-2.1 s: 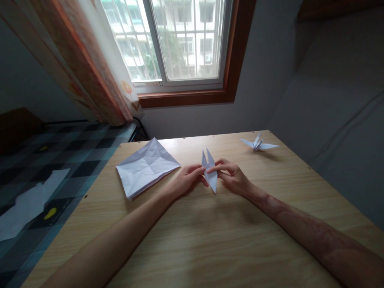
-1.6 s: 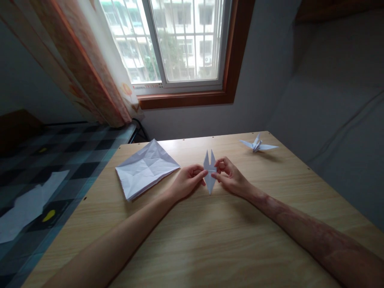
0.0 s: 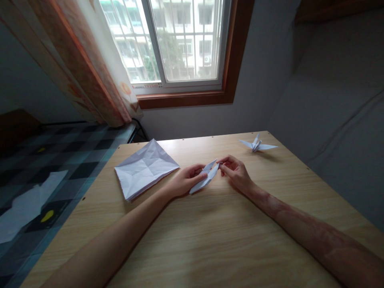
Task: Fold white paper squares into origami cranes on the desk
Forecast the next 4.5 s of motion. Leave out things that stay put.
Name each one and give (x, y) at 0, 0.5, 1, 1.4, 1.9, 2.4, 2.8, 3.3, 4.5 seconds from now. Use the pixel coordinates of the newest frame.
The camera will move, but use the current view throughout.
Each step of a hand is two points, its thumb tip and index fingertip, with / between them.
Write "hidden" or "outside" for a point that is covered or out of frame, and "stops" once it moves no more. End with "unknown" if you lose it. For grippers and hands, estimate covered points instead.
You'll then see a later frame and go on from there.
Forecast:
left hand: (210, 176)/(212, 171) (209, 174)/(210, 172) (210, 178)/(210, 176) (210, 177)/(210, 172) (212, 187)/(205, 182) (210, 175)/(202, 176) (210, 175)/(208, 176) (210, 175)/(211, 175) (210, 179)/(211, 180)
right hand: (217, 165)/(217, 165) (218, 165)/(222, 165) (221, 160)/(219, 167) (217, 163)/(216, 166) (212, 171)/(213, 168) (207, 183)/(209, 179) (209, 179)/(214, 178) (211, 177)/(215, 179) (216, 169)/(217, 169)

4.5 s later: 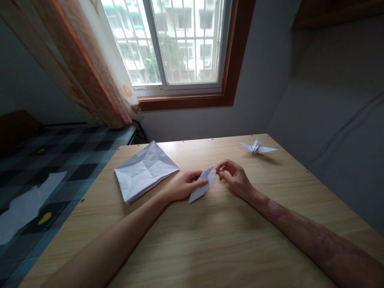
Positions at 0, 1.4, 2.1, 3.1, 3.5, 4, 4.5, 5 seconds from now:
white origami crane: (203, 184) (202, 191) (200, 196) (201, 198) (206, 203) stops
left hand: (210, 182)/(211, 183) (212, 185)/(203, 189) (212, 186)/(204, 193) (210, 183)/(207, 192) (214, 187)/(210, 195) (212, 184)/(208, 193) (211, 185)/(209, 195) (211, 186)/(207, 197)
right hand: (216, 172)/(217, 171) (213, 174)/(216, 172) (211, 179)/(210, 179) (212, 180)/(214, 178) (212, 181)/(214, 180) (211, 179)/(213, 182) (210, 183)/(212, 183) (211, 176)/(214, 183)

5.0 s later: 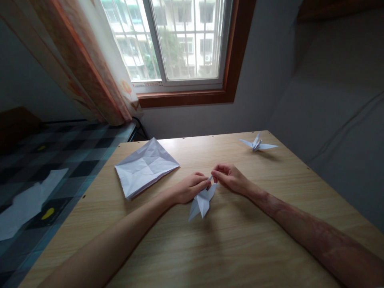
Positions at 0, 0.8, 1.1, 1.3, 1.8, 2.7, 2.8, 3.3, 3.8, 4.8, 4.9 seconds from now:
white origami crane: (203, 199) (205, 193) (207, 196) (210, 193) (209, 192) (209, 182) (209, 178) (209, 169) (209, 170) (229, 161) (240, 160)
left hand: (211, 182)/(207, 193) (212, 177)/(208, 189) (212, 179)/(209, 189) (214, 181)/(205, 192) (213, 179)/(207, 190) (209, 171)/(204, 184) (207, 171)/(207, 177) (208, 171)/(202, 173) (208, 174)/(206, 178) (208, 175)/(208, 173) (208, 176)/(208, 174)
right hand: (211, 173)/(214, 179) (214, 167)/(214, 175) (210, 174)/(211, 178) (213, 169)/(217, 173) (212, 171)/(213, 180) (215, 167)/(221, 177) (217, 164)/(222, 175) (216, 164)/(217, 166) (211, 170)/(211, 171) (233, 162)/(235, 166) (244, 160)/(246, 162)

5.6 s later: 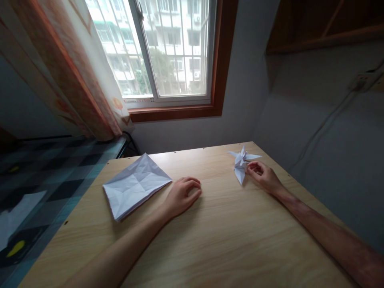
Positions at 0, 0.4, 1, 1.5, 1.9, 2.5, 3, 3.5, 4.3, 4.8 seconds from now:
white origami crane: (241, 167) (240, 168) (246, 170) (252, 164) stops
stack of creased white paper squares: (135, 186) (135, 186) (135, 186) (135, 186) (135, 186) (135, 186) (135, 186) (143, 191) (134, 188) (134, 192)
creased white paper square: (136, 184) (136, 184) (136, 184) (136, 184) (136, 184) (136, 184) (136, 184) (143, 187) (135, 185) (135, 188)
left hand: (201, 192)/(202, 191) (201, 194)/(202, 190) (201, 194)/(203, 190) (201, 194)/(203, 190) (201, 194)/(203, 190) (202, 195)/(205, 188) (156, 176)/(155, 162) (138, 173)/(133, 174) (127, 166)/(129, 165) (128, 169)/(127, 170)
right hand: (246, 170)/(248, 167) (251, 181)/(252, 175) (251, 171)/(253, 172) (254, 163)/(258, 165) (251, 169)/(261, 171) (221, 192)/(213, 182) (210, 188)/(202, 177) stops

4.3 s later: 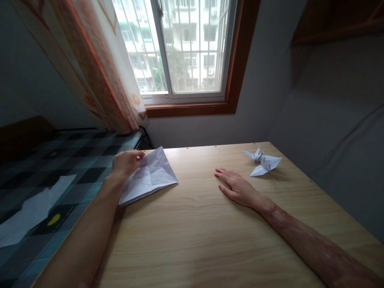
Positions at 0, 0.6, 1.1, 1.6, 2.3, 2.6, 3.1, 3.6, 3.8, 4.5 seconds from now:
stack of creased white paper squares: (148, 178) (148, 182) (150, 180) (151, 180) (151, 180) (153, 182) (158, 192) (158, 192) (158, 192) (150, 176)
creased white paper square: (149, 175) (149, 178) (151, 177) (151, 177) (152, 177) (153, 178) (164, 171) (201, 188) (205, 189) (207, 183)

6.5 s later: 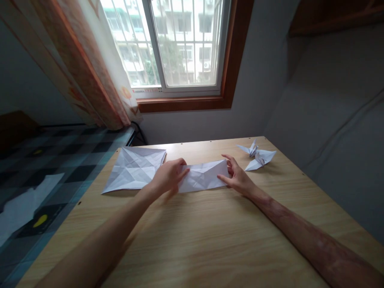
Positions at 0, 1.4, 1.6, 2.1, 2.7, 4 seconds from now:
creased white paper square: (203, 176) (205, 173) (206, 171) (207, 169) (217, 155) (206, 177)
left hand: (190, 170)/(186, 170) (194, 181)/(191, 183) (192, 178)/(196, 180) (191, 171)/(194, 170) (197, 169)/(197, 160) (201, 198)/(202, 188)
right hand: (219, 176)/(221, 156) (212, 184)/(217, 165) (214, 181)/(210, 176) (217, 176)/(216, 179) (218, 167)/(219, 169) (217, 203)/(208, 174)

